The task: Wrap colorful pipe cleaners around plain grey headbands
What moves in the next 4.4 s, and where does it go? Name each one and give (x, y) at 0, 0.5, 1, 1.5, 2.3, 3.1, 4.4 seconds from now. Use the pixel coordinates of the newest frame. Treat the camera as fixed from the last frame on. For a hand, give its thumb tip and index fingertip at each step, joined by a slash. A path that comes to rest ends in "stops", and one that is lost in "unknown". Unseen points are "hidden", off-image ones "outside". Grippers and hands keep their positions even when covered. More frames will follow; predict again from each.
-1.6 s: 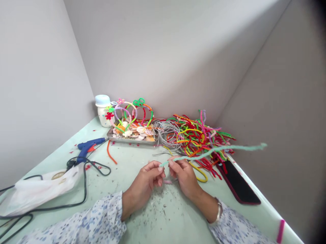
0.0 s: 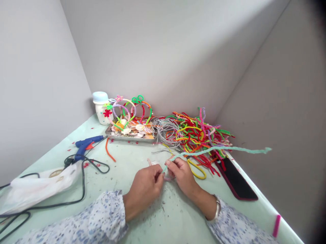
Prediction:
mint green pipe cleaner: (211, 148) (195, 148) (197, 148) (192, 145) (190, 141) (187, 137) (173, 140)
left hand: (164, 174)/(161, 183) (162, 163)/(164, 171) (164, 169)/(162, 174) (160, 176)/(157, 182) (165, 166)/(164, 177) (164, 174)/(157, 182) (161, 177)/(159, 183)

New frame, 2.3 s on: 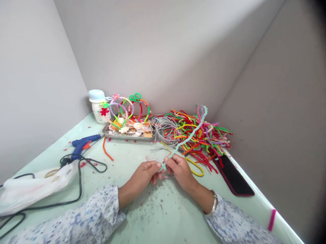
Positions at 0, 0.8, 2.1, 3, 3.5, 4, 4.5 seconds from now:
mint green pipe cleaner: (188, 139) (185, 134) (172, 138) (172, 137) (175, 138) (181, 143) (180, 144)
left hand: (163, 163)/(162, 175) (163, 172)/(155, 180) (160, 175)/(157, 181) (163, 171)/(161, 175) (164, 164)/(166, 172) (167, 167)/(164, 172) (161, 171)/(161, 176)
right hand: (165, 157)/(168, 166) (167, 155)/(165, 162) (166, 156)/(175, 165) stops

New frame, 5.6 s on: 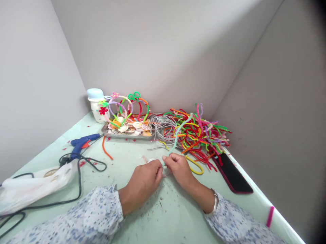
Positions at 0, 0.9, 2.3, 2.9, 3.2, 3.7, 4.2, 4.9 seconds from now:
mint green pipe cleaner: (176, 142) (172, 141) (167, 145) (173, 145) (172, 145) (174, 143) (168, 143) (165, 143)
left hand: (161, 169)/(160, 175) (165, 168)/(163, 174) (160, 166)/(159, 173) (162, 162)/(163, 169) (163, 166)/(161, 170) (164, 168)/(157, 176) (163, 163)/(162, 168) (163, 158)/(163, 162)
right hand: (163, 156)/(170, 167) (166, 156)/(169, 161) (162, 157)/(166, 164) (169, 151)/(171, 158) (169, 150)/(173, 158) (170, 149)/(173, 157) (164, 155)/(169, 163) (169, 150)/(163, 151)

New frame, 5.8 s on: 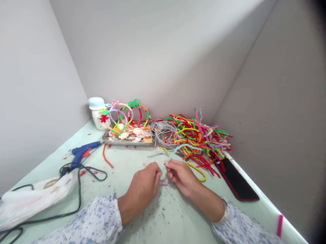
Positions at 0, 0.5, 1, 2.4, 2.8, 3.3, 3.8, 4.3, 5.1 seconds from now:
mint green pipe cleaner: (171, 156) (175, 153) (172, 155) (176, 158) (178, 158) (170, 181) (167, 175) (163, 178) (174, 182)
left hand: (160, 173)/(160, 177) (165, 170)/(164, 175) (159, 176)/(160, 180) (166, 179)/(168, 186) (168, 182)/(170, 182) (162, 153)/(160, 162) (156, 148)/(159, 154) (158, 149)/(162, 155) (156, 148)/(160, 152)
right hand: (165, 162)/(169, 168) (172, 158)/(169, 158) (169, 157)/(171, 165) (179, 150)/(178, 155) (180, 149)/(179, 153) (166, 163)/(166, 171) (163, 166)/(162, 176) (163, 165)/(159, 173) (167, 170)/(170, 181)

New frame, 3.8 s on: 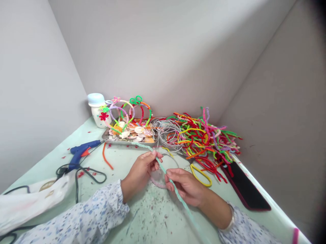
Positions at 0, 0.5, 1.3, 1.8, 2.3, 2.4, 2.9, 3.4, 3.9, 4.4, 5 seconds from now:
mint green pipe cleaner: (171, 182) (167, 186) (179, 191) (178, 195) (183, 195) (187, 195) (184, 201) (194, 200) (191, 204) (192, 205) (194, 204)
left hand: (158, 151)/(162, 157) (161, 153)/(165, 159) (159, 151)/(163, 156) (162, 155)/(166, 158) (159, 152)/(157, 156) (160, 152)/(158, 155) (167, 161)/(165, 162) (161, 156)/(160, 160) (163, 156)/(162, 160) (164, 157)/(164, 162) (163, 156)/(158, 164)
right hand: (166, 171)/(165, 182) (166, 171)/(162, 179) (171, 177)/(174, 189) (166, 172)/(168, 181) (169, 171)/(171, 181) (172, 169)/(175, 180) (168, 169)/(165, 179) (171, 171)/(171, 181) (170, 168)/(165, 179) (169, 169)/(167, 176) (170, 170)/(171, 177)

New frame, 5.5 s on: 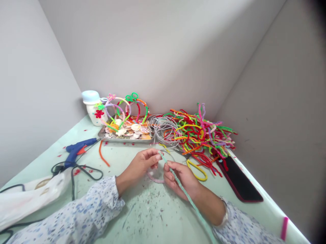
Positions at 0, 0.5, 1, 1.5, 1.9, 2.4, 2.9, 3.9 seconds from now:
mint green pipe cleaner: (190, 199) (189, 200) (186, 202) (186, 202) (184, 200) (183, 200) (174, 195) (158, 194)
left hand: (162, 156)/(163, 157) (162, 157)/(161, 160) (165, 160)/(161, 163) (166, 163)/(163, 163) (163, 164)/(164, 161) (162, 163)/(161, 163) (152, 147)/(153, 148) (172, 175)/(168, 178)
right hand: (168, 163)/(167, 170) (165, 165)/(166, 172) (166, 162)/(163, 168) (166, 164)/(164, 170) (163, 166)/(165, 171) (162, 167)/(162, 172) (162, 169)/(160, 173) (175, 153)/(176, 156)

